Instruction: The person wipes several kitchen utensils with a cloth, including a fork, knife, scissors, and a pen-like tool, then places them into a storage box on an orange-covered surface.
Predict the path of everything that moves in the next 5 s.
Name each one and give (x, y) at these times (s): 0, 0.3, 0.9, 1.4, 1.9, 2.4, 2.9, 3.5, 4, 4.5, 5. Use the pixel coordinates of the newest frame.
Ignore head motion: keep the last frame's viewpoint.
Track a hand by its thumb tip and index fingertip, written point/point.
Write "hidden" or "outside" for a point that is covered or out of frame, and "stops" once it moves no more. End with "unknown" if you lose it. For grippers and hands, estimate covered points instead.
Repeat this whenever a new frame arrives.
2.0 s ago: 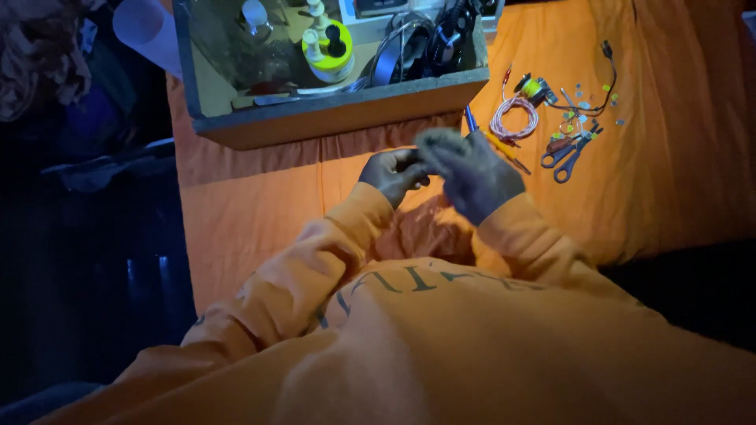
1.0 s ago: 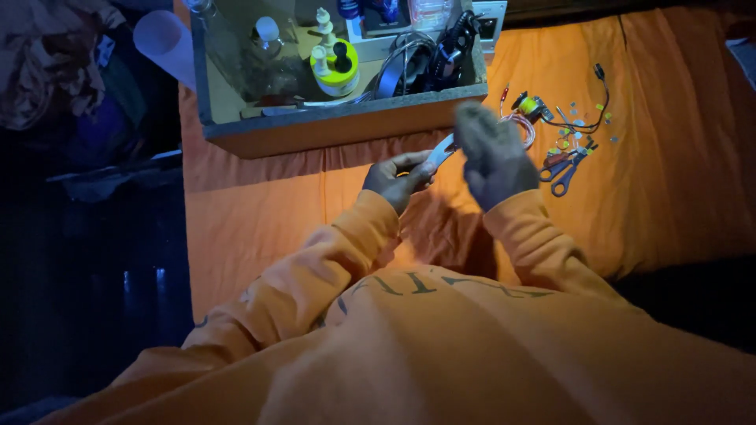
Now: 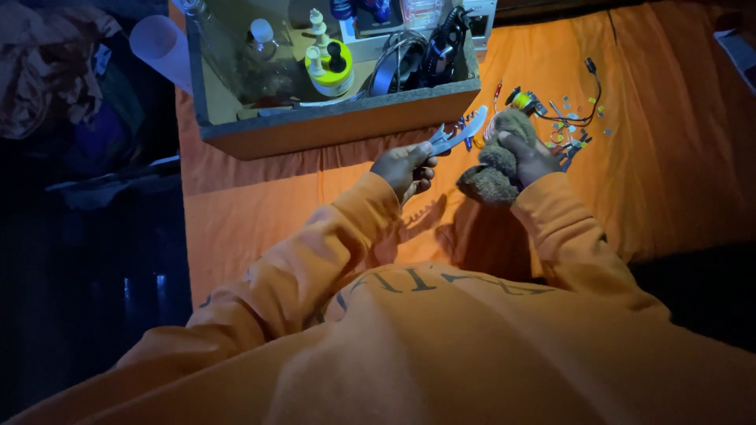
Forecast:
grey-brown cloth: (497, 159) (515, 139) (492, 126) (443, 161) (423, 153) (441, 203) (437, 215) (439, 201) (503, 228) (541, 244) (499, 183)
curved serrated metal knife: (451, 137) (441, 137) (441, 149) (411, 145) (354, 105) (324, 110) (311, 118) (330, 102) stops
blue pen: (465, 137) (465, 137) (465, 137) (465, 137) (465, 137) (465, 137) (465, 137) (465, 137) (465, 137) (451, 147) (438, 157)
left hand: (428, 145)/(436, 147) (423, 143)/(429, 147) (425, 154)/(431, 162) (406, 157)/(404, 138) (344, 118)/(336, 107) (301, 120)/(308, 106) (295, 112)/(297, 107) (417, 183)/(411, 180) (476, 172)/(474, 169) (456, 151)/(464, 144) (446, 155)/(447, 153)
right hand: (493, 128)/(504, 128) (495, 143)/(502, 126) (470, 141)/(468, 125) (437, 128)/(443, 133) (407, 131)/(410, 123) (430, 197)/(427, 190) (430, 206)/(426, 198) (451, 175)/(449, 170) (499, 216)/(484, 211) (532, 224)/(529, 228) (489, 205)/(493, 175)

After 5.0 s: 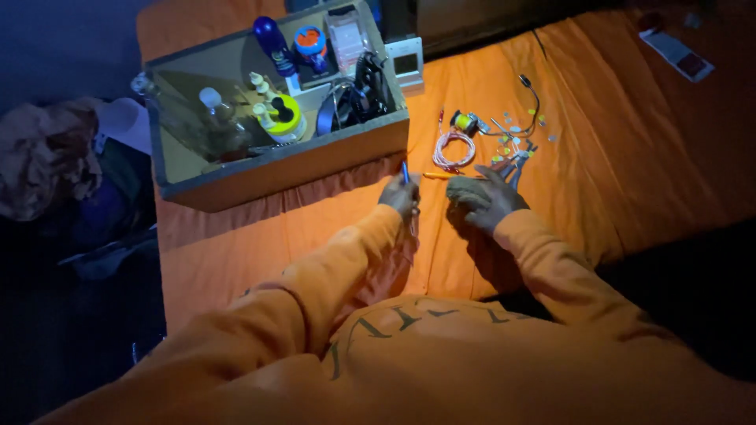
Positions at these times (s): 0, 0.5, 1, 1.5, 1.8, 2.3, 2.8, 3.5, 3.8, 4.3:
grey-brown cloth: (469, 198) (453, 233) (478, 241) (411, 214) (457, 177) (422, 247) (417, 202) (431, 227) (435, 240) (457, 203)
blue pen: (406, 179) (411, 192) (411, 193) (420, 196) (426, 198) (409, 185) (400, 182) (386, 177) (392, 184) (405, 210)
yellow pen: (446, 176) (422, 186) (425, 193) (426, 201) (426, 207) (409, 192) (404, 187) (397, 180) (406, 187) (402, 204)
left hand: (413, 176)/(415, 175) (419, 201)/(420, 199) (420, 198)/(427, 189) (409, 206)/(423, 203) (416, 211)/(426, 205) (406, 193)/(421, 187) (401, 192)/(415, 188) (400, 188)/(406, 175) (410, 187)/(407, 188) (387, 212)/(384, 204)
right hand: (463, 221)/(463, 191) (450, 210)/(472, 223) (469, 223)/(470, 220) (422, 217)/(419, 201) (447, 191)/(452, 175) (432, 259)/(434, 251) (425, 225)/(422, 202) (399, 211)/(409, 191) (404, 227)/(409, 203) (436, 192)/(433, 176)

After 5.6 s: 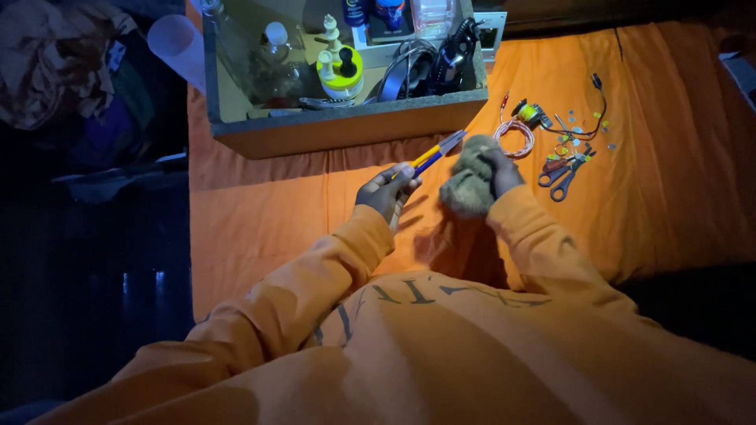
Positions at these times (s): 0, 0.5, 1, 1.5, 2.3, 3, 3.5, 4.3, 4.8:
grey-brown cloth: (472, 177) (445, 195) (498, 156) (434, 166) (450, 190) (488, 170) (452, 217) (451, 209) (461, 214)
blue pen: (430, 161) (456, 158) (425, 172) (450, 152) (460, 148) (408, 155) (346, 86) (316, 107) (318, 110)
yellow pen: (429, 155) (441, 170) (425, 162) (453, 147) (446, 157) (404, 149) (343, 73) (315, 87) (320, 92)
left hand: (409, 170)/(405, 166) (435, 178)/(427, 174) (406, 180)/(400, 178) (413, 178)/(411, 176) (431, 166)/(423, 163) (384, 169)/(378, 167) (319, 82)/(315, 81) (302, 98)/(293, 86) (302, 106)/(292, 95)
right hand: (472, 142)/(470, 150) (444, 156)/(436, 162) (505, 132)/(495, 138) (430, 194)/(422, 159) (453, 165)/(443, 166) (497, 129)/(492, 135) (441, 185)/(439, 194) (443, 181)/(447, 194) (458, 187)/(455, 198)

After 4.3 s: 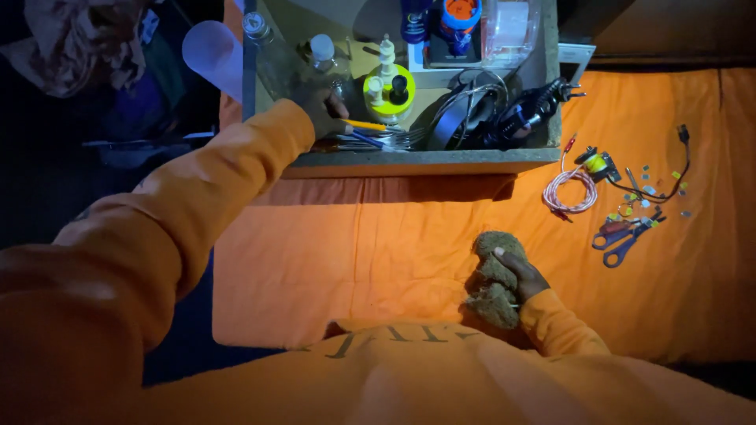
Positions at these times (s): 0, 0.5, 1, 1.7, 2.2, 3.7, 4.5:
grey-brown cloth: (496, 280) (506, 284) (517, 315) (600, 298) (588, 267) (583, 270) (577, 288)
blue pen: (363, 138) (364, 141) (375, 150) hidden hidden hidden hidden
yellow pen: (365, 125) (372, 128) (399, 191) stops
purple-handled scissors: (621, 240) (621, 240) (621, 240) (621, 240) (605, 217) (512, 262) (522, 256)
left hand: (349, 128)/(340, 113) (348, 135)/(338, 121) (356, 133)/(344, 128) (504, 311)/(489, 317) (512, 300)/(496, 303) (509, 270)/(519, 266) (510, 278)/(506, 262)
right hand: (494, 252)/(493, 256) (508, 257)/(500, 259) (528, 280)/(499, 283) (613, 256)/(619, 276) (603, 228)/(605, 228) (560, 280)/(565, 254) (573, 283)/(572, 265)

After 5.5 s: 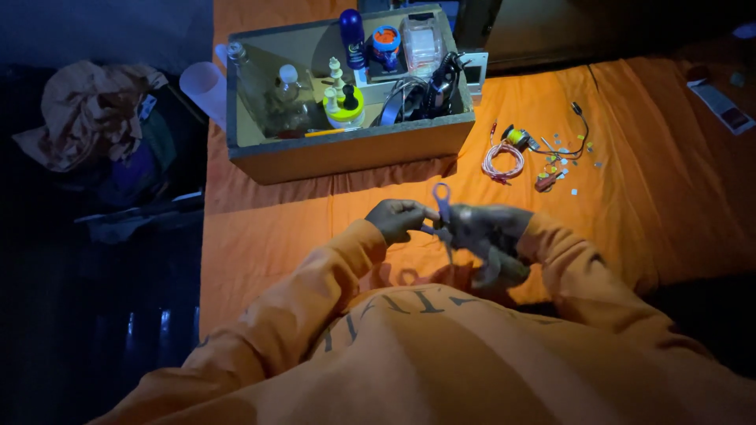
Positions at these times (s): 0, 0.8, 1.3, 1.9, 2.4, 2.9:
grey-brown cloth: (487, 246) (451, 254) (468, 226) (446, 200) (472, 209) (451, 259)
purple-handled scissors: (442, 224) (424, 222) (411, 215) (409, 203) (406, 205) (393, 196)
left hand: (420, 213)/(429, 218) (421, 202)/(413, 206) (404, 199)/(411, 210) (406, 199)/(409, 206) (399, 195)/(401, 202) (384, 187)/(391, 193)
right hand: (472, 210)/(461, 220) (436, 200)/(444, 221) (468, 190)/(475, 206) (444, 216)/(442, 189) (482, 181)/(483, 189) (451, 244)/(436, 245)

